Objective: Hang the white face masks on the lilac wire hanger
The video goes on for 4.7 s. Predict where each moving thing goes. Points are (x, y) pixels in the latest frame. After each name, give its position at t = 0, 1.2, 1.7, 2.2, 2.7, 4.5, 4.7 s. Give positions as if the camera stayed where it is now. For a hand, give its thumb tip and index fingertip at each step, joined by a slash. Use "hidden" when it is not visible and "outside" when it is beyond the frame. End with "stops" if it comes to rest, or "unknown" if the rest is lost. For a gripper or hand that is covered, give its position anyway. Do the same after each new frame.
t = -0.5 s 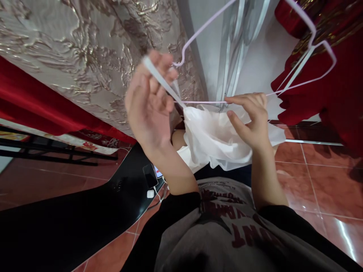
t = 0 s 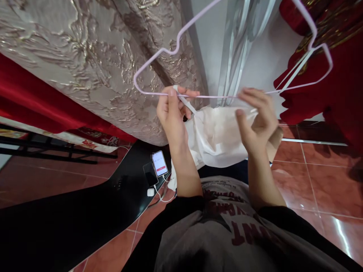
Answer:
lilac wire hanger: (238, 47) (244, 48) (244, 51) (249, 51) (248, 50) (242, 50) (243, 49)
white fabric piece with straps (mask-like): (220, 136) (234, 137) (236, 139) (229, 142) (212, 137) (224, 140) (224, 138)
left hand: (168, 85)/(183, 93) (171, 82)/(183, 96) (165, 83)/(179, 96) (176, 87)/(188, 97) (148, 100)/(135, 90) (163, 83)/(171, 91) (167, 91)/(173, 92)
right hand: (239, 111)/(240, 98) (355, 56)/outside outside unknown

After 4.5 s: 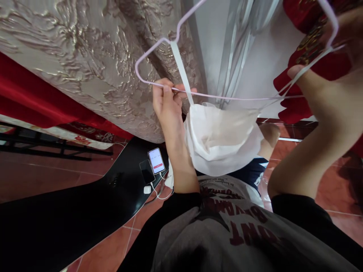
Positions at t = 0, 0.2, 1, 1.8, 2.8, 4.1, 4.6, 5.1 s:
lilac wire hanger: (247, 44) (247, 42) (253, 45) (240, 41) (245, 40) (251, 40) (248, 40) (247, 41)
white fabric piece with straps (mask-like): (224, 138) (224, 136) (217, 133) (222, 134) (238, 141) (220, 136) (237, 132) (223, 136)
left hand: (162, 76)/(170, 85) (166, 85)/(172, 86) (118, 66)/(127, 44) (170, 77)/(180, 90) (175, 84)/(183, 93) (138, 56)/(150, 63) (168, 79)/(177, 87) (170, 79)/(182, 89)
right hand: (293, 72)/(325, 21) (282, 83)/(289, 44) (239, 104)/(230, 99) (273, 101)/(273, 100) unknown

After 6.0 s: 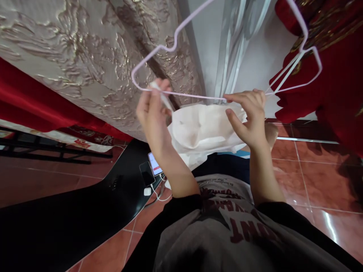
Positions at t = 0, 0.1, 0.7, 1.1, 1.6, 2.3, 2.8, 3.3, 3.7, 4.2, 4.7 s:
lilac wire hanger: (234, 47) (226, 48) (233, 45) (231, 46) (229, 46) (238, 46) (238, 46) (242, 46) (242, 47) (244, 46) (243, 49)
white fabric piece with straps (mask-like): (205, 131) (209, 132) (221, 135) (227, 130) (217, 141) (218, 137) (217, 135) (234, 134) (223, 138) (223, 136) (219, 136)
left hand: (153, 83)/(156, 80) (164, 81)/(176, 86) (168, 82)/(180, 91) (165, 79)/(178, 91) (173, 89)/(181, 90) (165, 56)/(171, 50) (159, 82)/(169, 90) (159, 82)/(169, 94) (156, 79)/(165, 94) (165, 83)/(176, 93) (159, 75)/(176, 77)
right hand: (227, 111)/(222, 100) (223, 112)/(220, 99) (283, 86)/(273, 80) unknown

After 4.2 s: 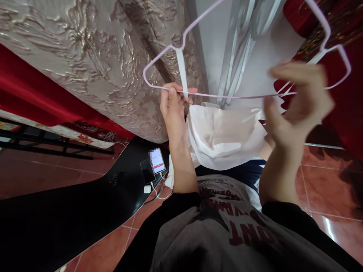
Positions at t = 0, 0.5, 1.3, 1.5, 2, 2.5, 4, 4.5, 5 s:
lilac wire hanger: (250, 47) (248, 50) (237, 48) (240, 46) (245, 49) (248, 46) (243, 49) stops
white fabric piece with straps (mask-like): (225, 136) (221, 136) (222, 137) (222, 134) (227, 133) (238, 139) (215, 138) (238, 135) (232, 136)
left hand: (170, 81)/(179, 92) (165, 73)/(181, 76) (170, 79)/(181, 93) (171, 76)/(180, 93) (172, 78)/(180, 95) (174, 81)/(181, 95) (171, 77)/(171, 80) (172, 83)/(178, 87) (176, 81)/(180, 88)
right hand: (261, 101)/(264, 74) (233, 108)/(227, 99) (277, 102)/(290, 79) (281, 89)/(282, 79) unknown

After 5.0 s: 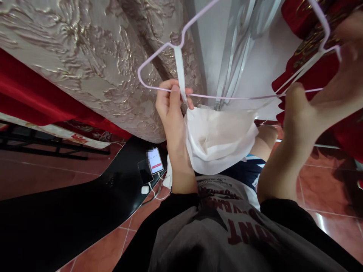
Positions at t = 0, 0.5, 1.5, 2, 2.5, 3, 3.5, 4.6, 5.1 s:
lilac wire hanger: (247, 47) (256, 50) (234, 45) (238, 45) (250, 46) (252, 46) (255, 48) (246, 47) (248, 49)
white fabric piece with straps (mask-like): (231, 135) (223, 136) (215, 135) (221, 135) (236, 140) (207, 132) (222, 140) hidden (223, 138)
left hand: (175, 79)/(179, 86) (186, 108)/(195, 107) (177, 81)/(185, 85) (175, 78)/(183, 89) (182, 79)/(188, 92) (132, 92)/(130, 81) (171, 54)/(178, 59) (172, 77)/(182, 96) (178, 92)/(187, 105)

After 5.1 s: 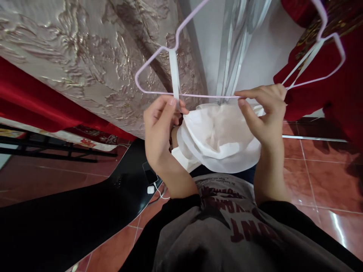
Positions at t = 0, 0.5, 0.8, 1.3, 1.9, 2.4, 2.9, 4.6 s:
lilac wire hanger: (243, 44) (241, 39) (234, 40) (234, 40) (228, 42) (240, 39) (245, 42) (243, 44)
white fabric piece with straps (mask-like): (221, 136) (207, 128) (227, 135) (221, 135) (219, 139) (204, 133) (219, 132) (218, 131)
left hand: (173, 93)/(183, 105) (143, 82)/(149, 78) (164, 84)/(178, 90) (166, 77)/(173, 91) (175, 89)/(181, 89) (130, 81)/(119, 64) (174, 52)/(176, 51) unknown
right hand: (239, 100)/(232, 99) (235, 104)/(227, 99) (273, 88)/(281, 70) (302, 43)/(301, 20) (270, 88)/(259, 84) (237, 101)/(241, 104) (240, 101)/(242, 105) (231, 102)/(228, 94)

